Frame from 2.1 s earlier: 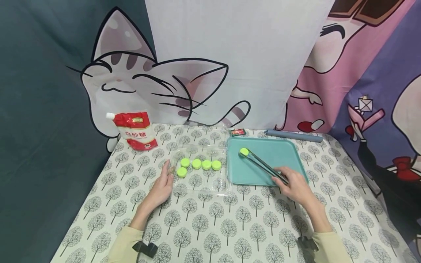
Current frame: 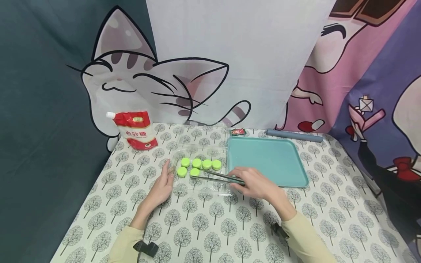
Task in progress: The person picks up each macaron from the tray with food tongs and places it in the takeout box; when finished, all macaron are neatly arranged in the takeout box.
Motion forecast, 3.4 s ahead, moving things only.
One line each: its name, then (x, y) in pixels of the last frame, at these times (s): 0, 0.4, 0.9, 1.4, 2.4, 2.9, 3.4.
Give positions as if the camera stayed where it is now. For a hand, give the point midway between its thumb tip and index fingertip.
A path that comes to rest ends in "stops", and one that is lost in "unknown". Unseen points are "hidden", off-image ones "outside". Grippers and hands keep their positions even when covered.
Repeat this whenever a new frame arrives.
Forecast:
metal food tongs: (219, 177) (219, 177) (237, 166) (267, 156) (321, 168) (324, 177) (319, 179)
right hand: (228, 182) (230, 181) (248, 175) (277, 169) (327, 180) (333, 189) (328, 191)

